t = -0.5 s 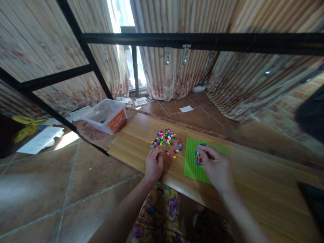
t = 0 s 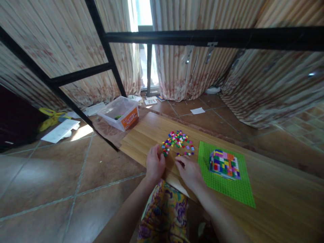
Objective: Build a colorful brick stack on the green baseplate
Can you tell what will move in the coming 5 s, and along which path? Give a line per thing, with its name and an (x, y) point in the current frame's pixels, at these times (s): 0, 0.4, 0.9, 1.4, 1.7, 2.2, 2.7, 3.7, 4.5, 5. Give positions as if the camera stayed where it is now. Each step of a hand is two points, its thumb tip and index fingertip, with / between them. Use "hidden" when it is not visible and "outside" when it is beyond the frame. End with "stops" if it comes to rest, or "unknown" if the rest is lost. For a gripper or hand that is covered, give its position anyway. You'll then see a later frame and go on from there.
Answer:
small orange brick: hidden hidden hidden hidden hidden hidden hidden (241, 165) (233, 156) (235, 157)
left hand: (161, 155)/(160, 146) (164, 158)/(164, 144) (160, 152)/(160, 141) (165, 150)/(164, 139) (166, 150)/(167, 139) (169, 150)/(171, 143) (168, 150)/(171, 144) (173, 151)/(174, 151) stops
right hand: (178, 161)/(174, 161) (173, 153)/(170, 151) (175, 150)/(171, 148) (177, 150)/(172, 148) (172, 148)/(169, 147) (173, 150)/(171, 151) (174, 151)/(171, 149) (242, 167)/(237, 163) (234, 159)/(231, 157) (236, 158)/(233, 156)

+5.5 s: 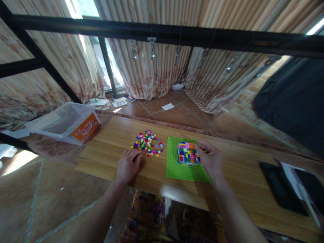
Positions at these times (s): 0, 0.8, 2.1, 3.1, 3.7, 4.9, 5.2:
left hand: (141, 155)/(143, 154) (141, 155)/(143, 154) (136, 151)/(138, 146) (145, 148)/(146, 149) (136, 148)/(140, 147) (136, 152)/(142, 152) (143, 151)/(145, 152)
right hand: (195, 145)/(196, 143) (200, 145)/(201, 142) (144, 146)/(140, 146) (146, 147)/(145, 149) (150, 143)/(149, 145) (153, 147)/(151, 149) (155, 148)/(152, 148)

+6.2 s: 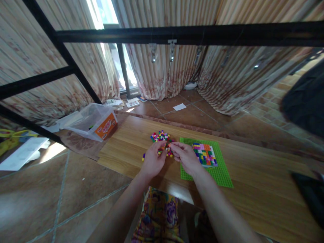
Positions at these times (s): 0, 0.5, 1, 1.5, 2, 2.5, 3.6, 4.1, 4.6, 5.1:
small orange brick: hidden (181, 155) (183, 163) (182, 165) (182, 164) (183, 165) (183, 166) (183, 166) (203, 157) (210, 147)
left hand: (164, 150)/(167, 143) (181, 157)/(185, 154) (183, 166)/(185, 164) stops
right hand: (168, 145)/(169, 148) (201, 165)/(195, 161) (227, 150)/(223, 150) (220, 146)/(215, 144) (217, 144)/(212, 144) (210, 144)/(205, 145) (219, 148)/(215, 147) (186, 168)/(180, 166) (206, 160)/(201, 159) (212, 147)/(208, 147)

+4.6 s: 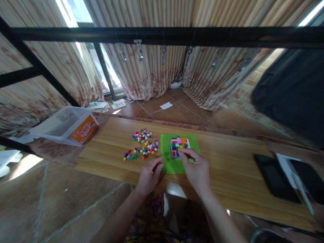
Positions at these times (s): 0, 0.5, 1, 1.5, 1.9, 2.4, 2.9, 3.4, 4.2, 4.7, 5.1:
small orange brick: (179, 151) (187, 140) (188, 140) (187, 140) hidden hidden hidden hidden hidden hidden hidden
left hand: (162, 164)/(165, 159) (162, 163)/(166, 161) (163, 164)/(166, 162) (163, 165)/(167, 163) (164, 166)/(167, 163) (165, 168)/(169, 163) (137, 147)/(141, 148) (139, 146)/(141, 146) (142, 146)/(142, 147) (144, 144)/(145, 143) (147, 147)/(148, 150)
right hand: (181, 153)/(178, 152) (188, 140)/(186, 141) (189, 140)/(187, 139) (187, 139)/(187, 134) (195, 136)/(195, 135) (199, 163)/(197, 159) (201, 165)/(199, 160) (200, 164)/(199, 160) (200, 164)/(199, 160) (200, 164)/(199, 160) (204, 163)/(201, 159)

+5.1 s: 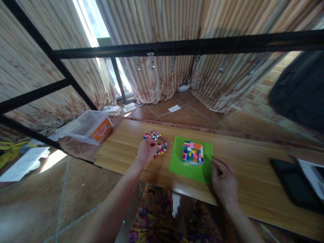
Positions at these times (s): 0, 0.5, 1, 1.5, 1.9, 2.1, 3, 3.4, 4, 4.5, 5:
small red-orange brick: (156, 144) (192, 162) (207, 149) (201, 147) (200, 148) (201, 148) (200, 163) (211, 149) (203, 144) (202, 145) hidden
left hand: (157, 147)/(158, 150) (195, 162)/(190, 161) (189, 160)/(186, 156) (186, 165)/(188, 155) (185, 165)/(187, 156) (184, 165)/(187, 156) (205, 163)/(199, 156) (193, 155)/(190, 152) (184, 160)/(184, 154) (185, 158)/(184, 155) (178, 161)/(178, 156)
right hand: (214, 165)/(211, 161) (192, 165)/(188, 160) (209, 152)/(204, 151) (202, 148)/(199, 148) (202, 148)/(200, 150) (201, 147)/(199, 150) (202, 168)/(196, 164) (211, 150)/(208, 150) (203, 145)/(200, 144) (201, 146)/(200, 145) (210, 150)/(208, 147)

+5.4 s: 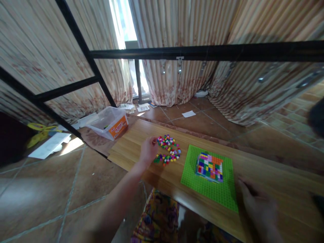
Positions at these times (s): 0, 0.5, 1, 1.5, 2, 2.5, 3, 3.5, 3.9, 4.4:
small orange brick: hidden hidden hidden hidden (203, 171) (225, 194) (238, 182) (222, 161) stops
left hand: (157, 142)/(159, 140) (166, 139)/(169, 139) (164, 140)/(168, 141) (167, 138)/(166, 139) (201, 173)/(202, 175) (223, 196)/(224, 200) (215, 188)/(216, 190) (187, 177)/(188, 180) (189, 180)/(190, 181) (188, 181)/(190, 183)
right hand: (240, 183)/(238, 180) (235, 182)/(234, 179) (236, 181)/(233, 179) (236, 181)/(234, 179) (224, 182)/(220, 175) (228, 198)/(224, 194) (240, 183)/(234, 181) (223, 162)/(221, 161) (223, 162)/(222, 161) (222, 159)/(222, 162)

